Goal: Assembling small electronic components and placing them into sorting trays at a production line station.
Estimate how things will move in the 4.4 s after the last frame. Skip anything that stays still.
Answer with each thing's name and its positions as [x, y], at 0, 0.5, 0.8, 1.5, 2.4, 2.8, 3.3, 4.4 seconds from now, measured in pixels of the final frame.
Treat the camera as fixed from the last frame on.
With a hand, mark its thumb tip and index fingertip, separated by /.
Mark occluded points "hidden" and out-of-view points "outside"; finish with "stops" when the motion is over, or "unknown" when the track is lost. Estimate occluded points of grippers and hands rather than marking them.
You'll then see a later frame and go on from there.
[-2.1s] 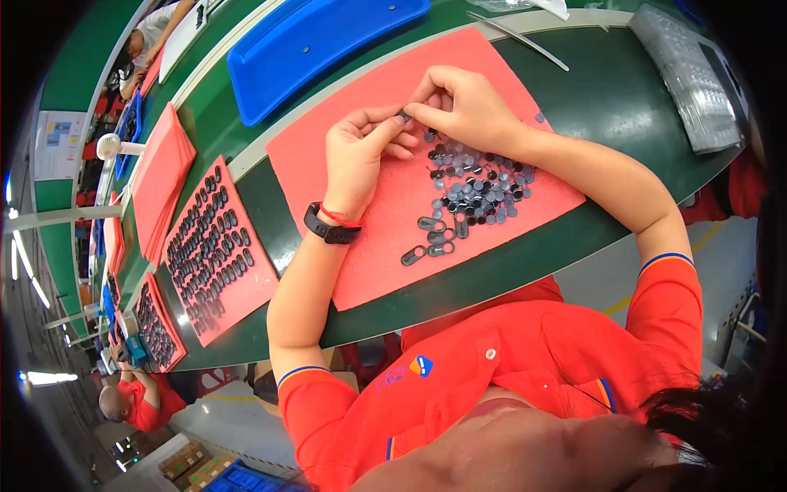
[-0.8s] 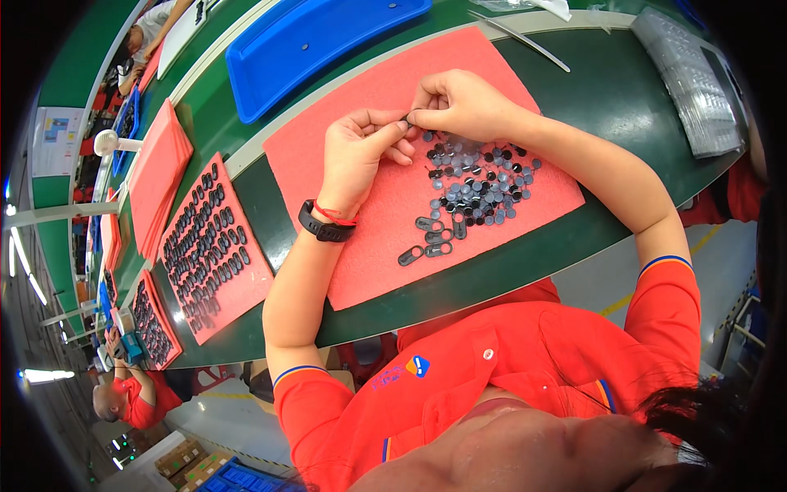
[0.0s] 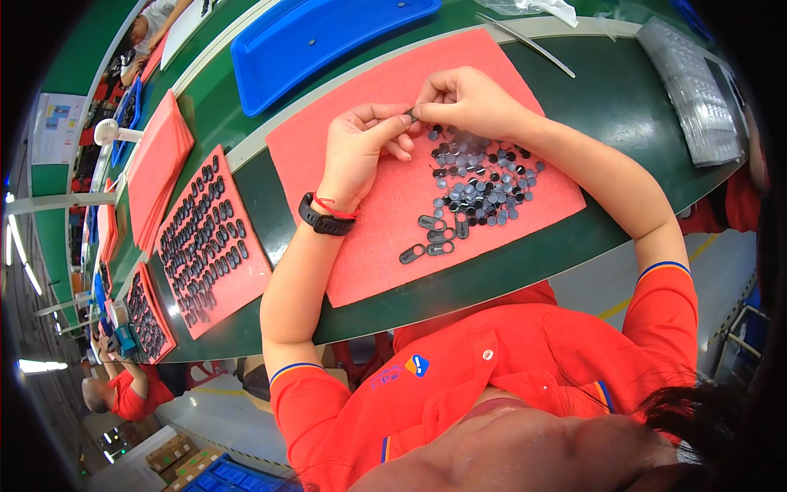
black oval plastic frame: [411, 116] [413, 108] [387, 116] [223, 291] stops
black oval plastic frame: [432, 223] [432, 223] [432, 223] [432, 223] [432, 223] [429, 219] [416, 118] [408, 120]
small dark round disc: hidden hidden [393, 114] [227, 291] hidden hidden hidden hidden
left hand: [406, 116]/[409, 111] [407, 112]/[409, 108] [373, 118]/[373, 111] [215, 283]/[212, 281] [318, 49]/[307, 47] [422, 214]/[416, 200] [415, 125]/[415, 122] [399, 118]/[407, 111]
right hand: [421, 111]/[426, 112] [423, 110]/[425, 108] [417, 120]/[414, 108] [428, 110]/[424, 105] [443, 175]/[436, 165] [426, 140]/[427, 136] [424, 90]/[424, 96] [419, 108]/[416, 105]

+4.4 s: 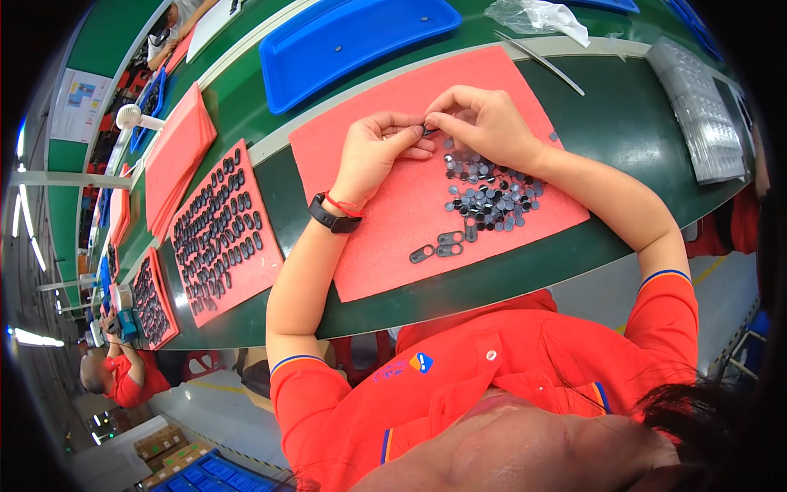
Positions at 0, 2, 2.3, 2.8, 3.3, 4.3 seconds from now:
right hand: [437, 118]/[434, 114] [437, 115]/[449, 116] [437, 115]/[451, 117] [434, 117]/[443, 110] [435, 128]/[439, 123] [435, 131]/[440, 127]

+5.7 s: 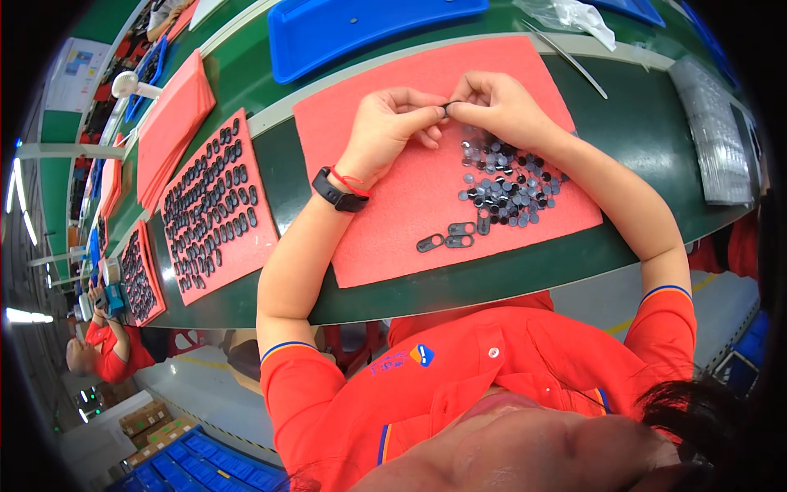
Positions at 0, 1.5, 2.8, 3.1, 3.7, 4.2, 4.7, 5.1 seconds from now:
black oval plastic frame: [446, 109] [311, 146] [226, 254] stops
black oval plastic frame: [429, 244] [429, 244] [432, 241] [431, 237] [455, 101] [454, 96] stops
left hand: [440, 110]/[442, 104] [302, 152]/[311, 139] [423, 232]/[411, 221] [432, 241]/[421, 225] [454, 103]/[455, 91] [451, 97]/[451, 89] stops
right hand: [455, 108]/[458, 109] [460, 98]/[464, 103] [464, 144]/[462, 136] [479, 176]/[472, 169] [468, 100]/[461, 95] [465, 103]/[457, 100] [462, 102]/[458, 97] [466, 94]/[464, 91]

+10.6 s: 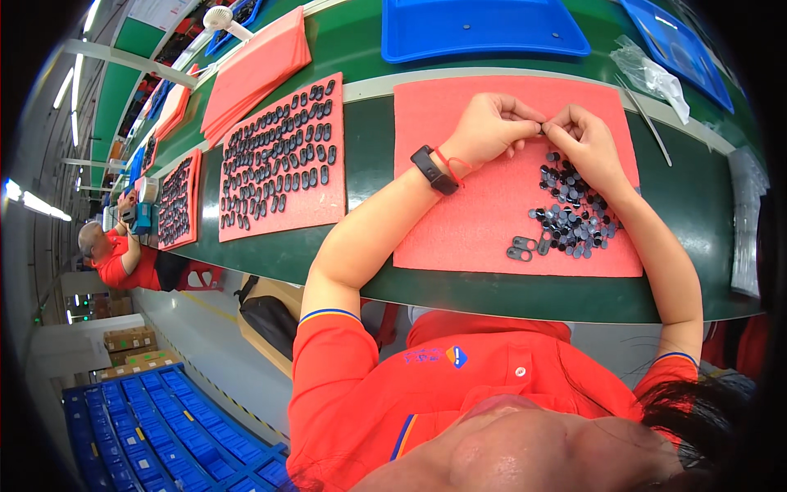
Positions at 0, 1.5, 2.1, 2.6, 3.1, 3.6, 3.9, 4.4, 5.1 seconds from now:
black oval plastic frame: [542, 128] [537, 132] [539, 117] [534, 112] [296, 192] [290, 204] stops
black oval plastic frame: [524, 244] [524, 244] [524, 244] [524, 244] [524, 244] [524, 244] [524, 244] [525, 239] [524, 110]
small dark round disc: hidden hidden [540, 120] [538, 114] [298, 196] hidden hidden hidden hidden
left hand: [539, 126]/[539, 121] [535, 127]/[535, 121] [525, 103]/[529, 100] [519, 97]/[522, 97] [292, 183]/[294, 179] [292, 175]/[289, 171] [439, 142]/[435, 133] [522, 244]/[522, 227] [525, 115]/[523, 107]
right hand: [550, 128]/[554, 132] [546, 133]/[549, 135] [548, 121]/[546, 124] [560, 111]/[549, 121] [558, 108]/[546, 118] [552, 110]/[543, 117] [546, 140]/[541, 134] [558, 121]/[549, 116] [544, 164]/[547, 155]

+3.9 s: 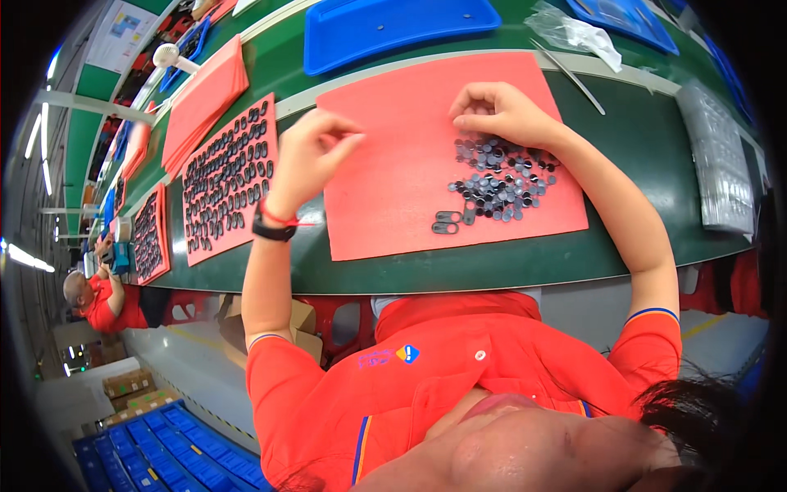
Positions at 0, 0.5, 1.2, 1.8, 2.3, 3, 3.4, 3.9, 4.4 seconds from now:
black oval plastic frame: [448, 216] [450, 212] [434, 91] [434, 103] [438, 91] [444, 91] [431, 102] [447, 95] [444, 98]
left hand: [355, 138]/[352, 130] [450, 218]/[446, 202] [437, 96]/[437, 89] [435, 92]/[432, 87] [428, 88]/[432, 83] [435, 91]/[439, 87] [432, 88]/[434, 77] [442, 94]/[445, 86] [437, 99]/[448, 91]
right hand: [461, 114]/[457, 110] [469, 94]/[462, 91] [464, 138]/[466, 129] [462, 88]/[455, 90] [466, 83]/[459, 83] [461, 89]/[461, 88] [461, 93]/[462, 91] stops

